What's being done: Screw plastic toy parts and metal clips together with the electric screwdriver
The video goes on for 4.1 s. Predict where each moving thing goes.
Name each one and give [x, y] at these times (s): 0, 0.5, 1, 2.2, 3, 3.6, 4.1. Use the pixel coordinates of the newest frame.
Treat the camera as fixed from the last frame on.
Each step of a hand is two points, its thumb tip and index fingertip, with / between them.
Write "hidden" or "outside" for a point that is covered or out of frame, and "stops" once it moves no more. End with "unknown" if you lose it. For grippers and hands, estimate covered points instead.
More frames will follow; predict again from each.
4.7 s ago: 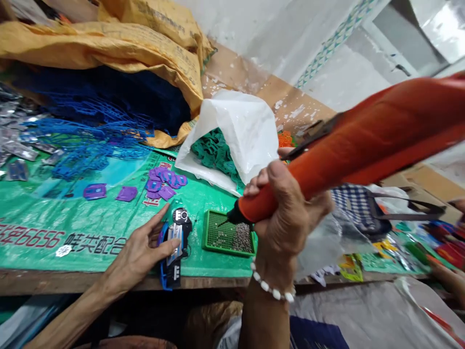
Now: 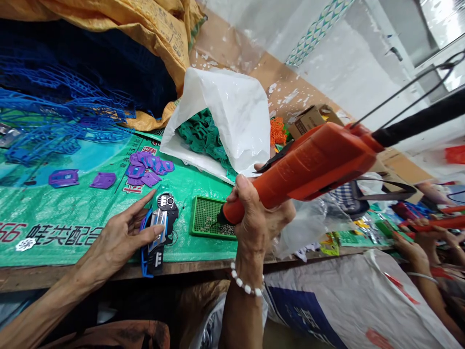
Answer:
orange electric screwdriver: hidden [299, 167] [334, 158] [293, 162] [272, 135] [218, 85] [218, 85]
black and blue toy car body: [159, 233] [158, 233] [164, 232] [166, 231] [158, 225] [53, 223] [65, 226]
left hand: [164, 220]/[153, 190] [165, 220]/[153, 189] [167, 221]/[157, 189] [169, 221]/[162, 190] [151, 218]/[150, 183] [18, 207]/[102, 179] [54, 220]/[51, 223]

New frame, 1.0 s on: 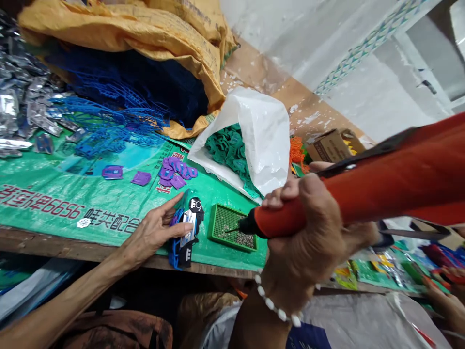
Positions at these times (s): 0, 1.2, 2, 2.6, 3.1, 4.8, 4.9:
orange electric screwdriver: [363, 189] [327, 189] [303, 161] [257, 111] stops
black and blue toy car body: [187, 232] [188, 231] [183, 225] [108, 209] [117, 212] hidden hidden
left hand: [193, 222]/[182, 191] [195, 223]/[185, 193] [183, 217]/[177, 186] [88, 192]/[145, 177] [111, 206]/[107, 208] [130, 186]/[142, 179] unknown
right hand: [299, 175]/[309, 174] [260, 178]/[276, 170] [242, 159]/[264, 147] [198, 182]/[227, 165] [137, 203]/[143, 199] [55, 156]/[47, 163] [47, 149]/[44, 156]

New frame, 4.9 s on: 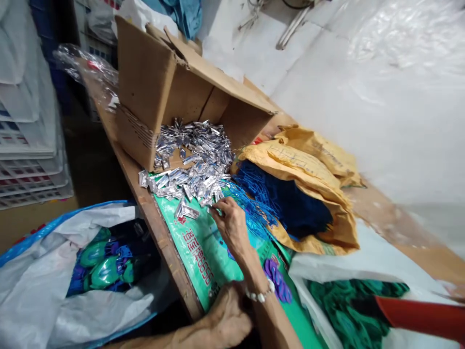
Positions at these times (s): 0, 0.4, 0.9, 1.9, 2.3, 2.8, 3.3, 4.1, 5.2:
black and blue toy car body: hidden [253, 330] outside outside outside outside outside outside outside
silver metal clip: [216, 204] [291, 330] outside outside outside outside outside outside outside
right hand: [213, 211]/[210, 216] [294, 329]/[296, 313] outside outside outside outside outside outside outside

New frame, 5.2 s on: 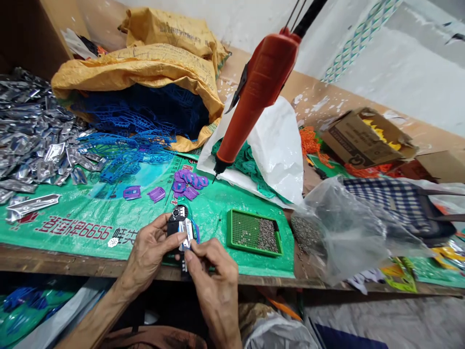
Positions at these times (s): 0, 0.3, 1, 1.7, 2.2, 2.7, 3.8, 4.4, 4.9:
orange electric screwdriver: [254, 100] [254, 100] [254, 100] [254, 100] [254, 100] [254, 100] [272, 104] [332, 175] [327, 173]
black and blue toy car body: [182, 239] [183, 240] [184, 239] [188, 240] [187, 240] [189, 241] [185, 236] [196, 231] [194, 231]
silver metal clip: [186, 234] [185, 233] [184, 233] [188, 234] [187, 234] [189, 234] [188, 231] [198, 226] [195, 226]
left hand: [188, 233]/[182, 222] [191, 230]/[182, 222] [190, 226]/[184, 222] [194, 228]/[189, 220] [196, 228]/[191, 219] [196, 226]/[190, 218] [195, 235]/[186, 217] [206, 229]/[195, 209] [204, 228]/[190, 203]
right hand: [191, 252]/[184, 255] [195, 257]/[191, 243] [222, 221]/[216, 218] [195, 210]/[196, 200] [192, 216]/[187, 212] [195, 219]/[188, 213] [234, 108]/[242, 110] [270, 183]/[286, 178] unknown

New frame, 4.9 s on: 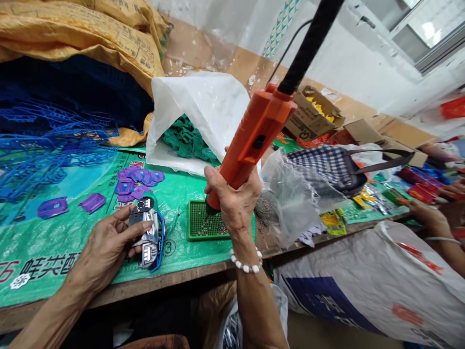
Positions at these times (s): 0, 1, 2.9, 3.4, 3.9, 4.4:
orange electric screwdriver: [249, 144] [243, 141] [244, 140] [244, 142] [231, 118] [200, 59]
left hand: [157, 228]/[143, 203] [159, 227]/[143, 206] [157, 223]/[142, 206] [160, 226]/[146, 208] [159, 222]/[150, 214] [159, 219]/[156, 219]

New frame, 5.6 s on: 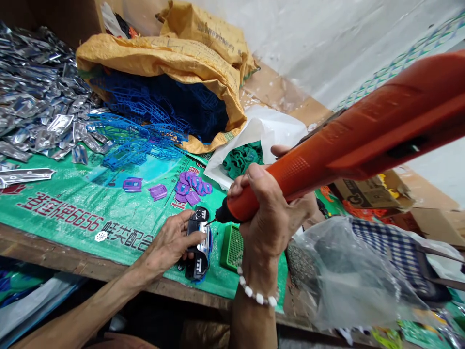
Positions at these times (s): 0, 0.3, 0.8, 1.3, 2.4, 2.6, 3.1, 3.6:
orange electric screwdriver: [341, 141] [337, 134] [390, 186] [335, 202] [322, 196] [366, 188] [341, 205] [348, 213]
left hand: [208, 234]/[202, 228] [208, 234]/[203, 227] [206, 235]/[197, 229] [203, 239]/[191, 226] [204, 238]/[193, 227] [204, 239]/[194, 231] [203, 238]/[193, 227] [205, 234]/[192, 231]
right hand: [251, 162]/[272, 150] [238, 168]/[248, 166] [289, 194]/[314, 179] [279, 200]/[296, 193] [269, 196]/[284, 195] [287, 192]/[302, 197] [282, 202]/[296, 207] [281, 210]/[292, 214]

